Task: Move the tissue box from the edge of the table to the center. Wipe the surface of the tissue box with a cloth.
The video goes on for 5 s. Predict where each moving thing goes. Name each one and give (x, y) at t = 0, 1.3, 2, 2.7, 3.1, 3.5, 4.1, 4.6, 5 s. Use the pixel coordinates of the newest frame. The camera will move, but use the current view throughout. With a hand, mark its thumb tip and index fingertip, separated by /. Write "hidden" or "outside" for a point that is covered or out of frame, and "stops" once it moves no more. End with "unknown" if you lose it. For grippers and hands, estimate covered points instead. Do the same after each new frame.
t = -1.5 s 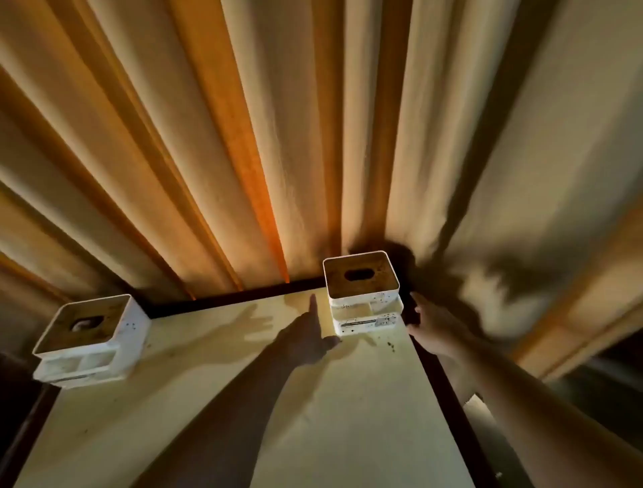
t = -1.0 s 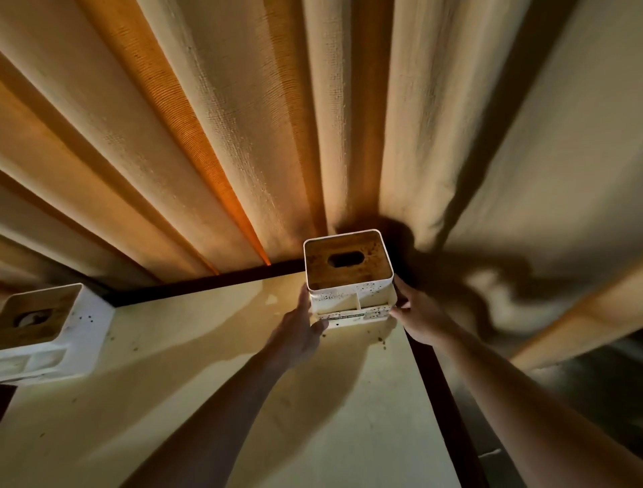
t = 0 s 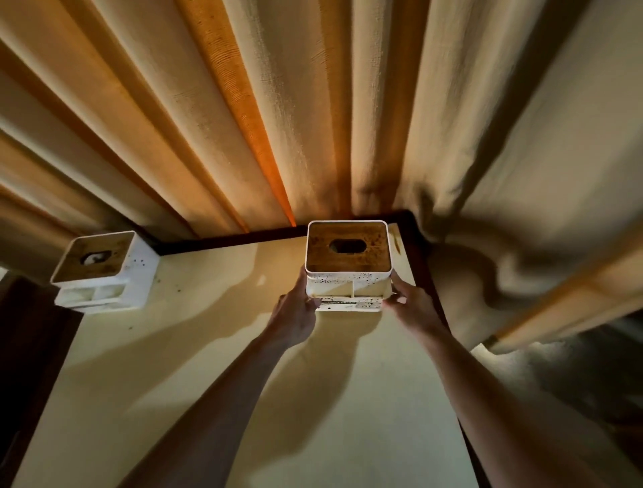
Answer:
white tissue box with wooden lid: (348, 263) outside outside outside outside outside outside outside outside
left hand: (320, 297)/(316, 258) outside outside outside/(274, 405) outside/(273, 408) outside/(272, 407) outside/(274, 410) outside/(274, 411) outside/(275, 413)
right hand: (381, 299)/(382, 266) outside outside outside outside outside outside outside outside/(330, 461)

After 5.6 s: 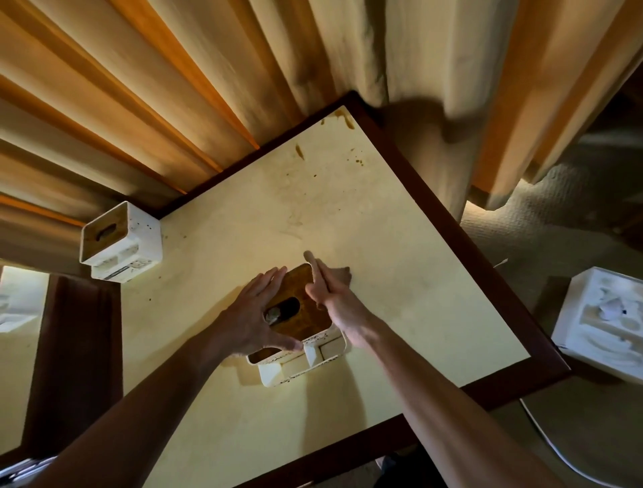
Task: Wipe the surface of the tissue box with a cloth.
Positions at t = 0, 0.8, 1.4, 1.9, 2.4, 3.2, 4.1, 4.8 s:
brown cloth: (330, 277) (362, 320) (334, 281) (352, 315) (358, 327) (337, 298) (354, 311) (358, 306)
left hand: (304, 349)/(283, 263) (303, 352)/(285, 261) (306, 352)/(289, 261) (306, 352)/(289, 260) (306, 352)/(289, 260) (304, 351)/(288, 259) (304, 350)/(288, 260) (298, 312)/(235, 279)
right hand: (309, 280)/(308, 253) (333, 312)/(334, 288) (304, 273)/(308, 255) (324, 310)/(328, 283) (339, 298)/(333, 300) (322, 296)/(319, 267) (334, 296)/(329, 283) (360, 287)/(354, 272)

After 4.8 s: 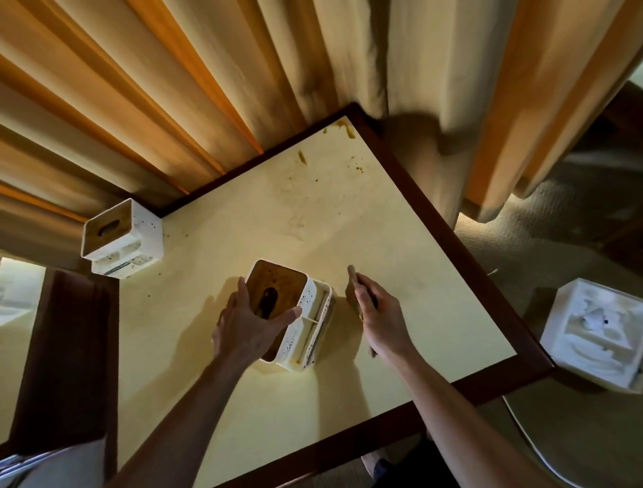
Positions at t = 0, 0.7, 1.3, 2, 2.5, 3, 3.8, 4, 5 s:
brown cloth: (358, 302) (350, 296) (351, 331) (315, 296) (347, 326) (327, 299) (353, 329) (354, 329) (314, 301)
left hand: (299, 307)/(238, 275) (301, 288)/(228, 280) (288, 363)/(276, 260) (291, 363)/(276, 260) (293, 362)/(276, 259) (300, 357)/(276, 260) stops
right hand: (359, 285)/(353, 271) (351, 287)/(345, 274) (327, 300)/(326, 289) (310, 275)/(304, 257) (319, 309)/(327, 287) (307, 268)/(309, 259) (327, 309)/(332, 288) (325, 295)/(326, 288) (313, 289)/(311, 265)

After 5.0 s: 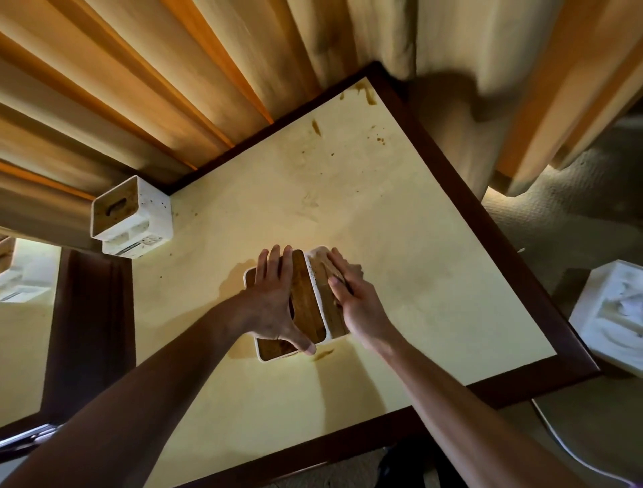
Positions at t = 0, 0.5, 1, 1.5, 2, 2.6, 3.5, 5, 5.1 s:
brown cloth: (330, 290) (366, 315) (335, 270) (335, 267) (331, 305) (334, 309) (333, 307) (351, 326) (349, 321)
left hand: (317, 353)/(289, 246) (314, 353)/(288, 245) (296, 360)/(282, 246) stops
right hand: (329, 277)/(327, 251) (345, 293)/(340, 275) (307, 257)/(303, 267) (316, 256)/(307, 262) (293, 262)/(288, 274) (300, 264)/(297, 278) (318, 282)/(299, 277) (306, 321)/(311, 301) (306, 313)/(307, 306)

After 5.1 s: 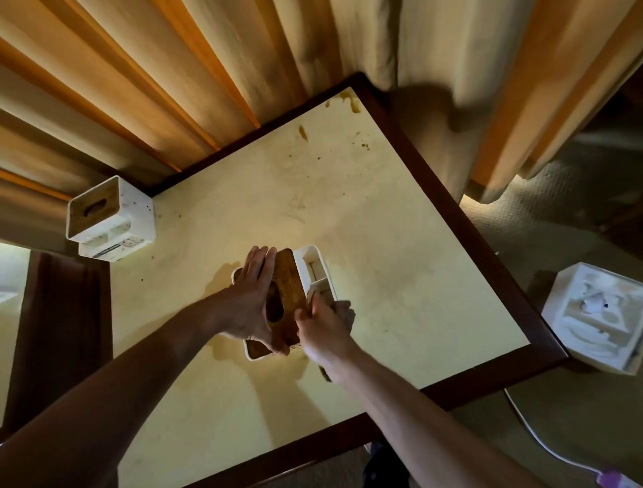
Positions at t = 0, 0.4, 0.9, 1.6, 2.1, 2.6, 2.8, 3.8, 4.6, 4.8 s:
white tissue box with wooden lid: (285, 301) (284, 302) (285, 302) (271, 309) stops
brown cloth: (338, 317) (326, 343) (330, 315) (365, 328) (355, 325) (325, 338) (319, 335) (301, 275) (331, 314) (327, 284)
left hand: (290, 358)/(273, 246) (291, 356)/(273, 246) (291, 355)/(273, 246) (302, 331)/(225, 265) (315, 297)/(215, 307) (297, 362)/(264, 266) (293, 355)/(265, 268) stops
right hand: (296, 310)/(296, 303) (297, 300)/(289, 306) (312, 320)/(307, 287) (365, 289)/(353, 274) (354, 292)/(342, 278) (319, 300)/(300, 294) (314, 291)/(311, 293) (301, 274)/(293, 256) (311, 275)/(309, 277) (305, 248)/(287, 270)

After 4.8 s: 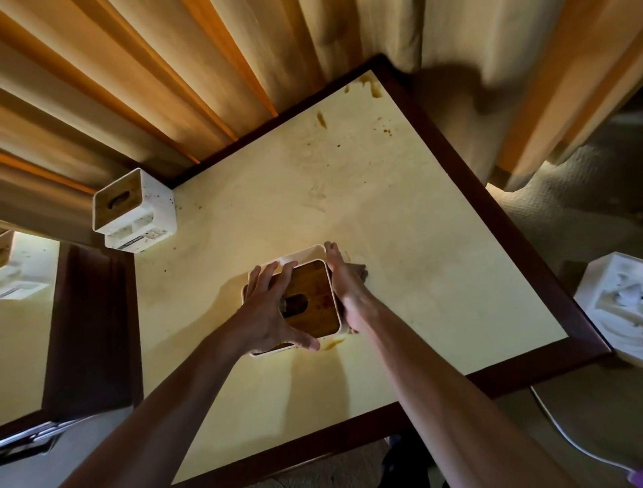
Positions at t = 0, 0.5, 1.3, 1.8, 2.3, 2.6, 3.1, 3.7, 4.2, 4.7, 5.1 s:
brown cloth: (351, 275) (336, 276) (352, 297) (329, 266) (358, 318) (349, 321) (369, 317) (367, 312) (360, 303) (361, 307) (355, 306)
left hand: (319, 348)/(291, 259) (320, 345)/(291, 258) (319, 347)/(292, 259) (320, 347)/(290, 259) (320, 346)/(292, 259) (319, 348)/(289, 255) (315, 334)/(258, 256) (325, 284)/(235, 271) (317, 279)/(236, 281) (309, 271)/(232, 262) (308, 357)/(282, 249)
right hand: (328, 237)/(310, 261) (329, 285)/(319, 265) (335, 259)/(315, 269) (328, 269)/(319, 248) (331, 291)/(329, 275) (347, 288)/(336, 273) (372, 286)/(361, 269) (367, 280)/(358, 262) (360, 276)/(352, 255) (362, 280)/(352, 262) (351, 282)/(344, 266)

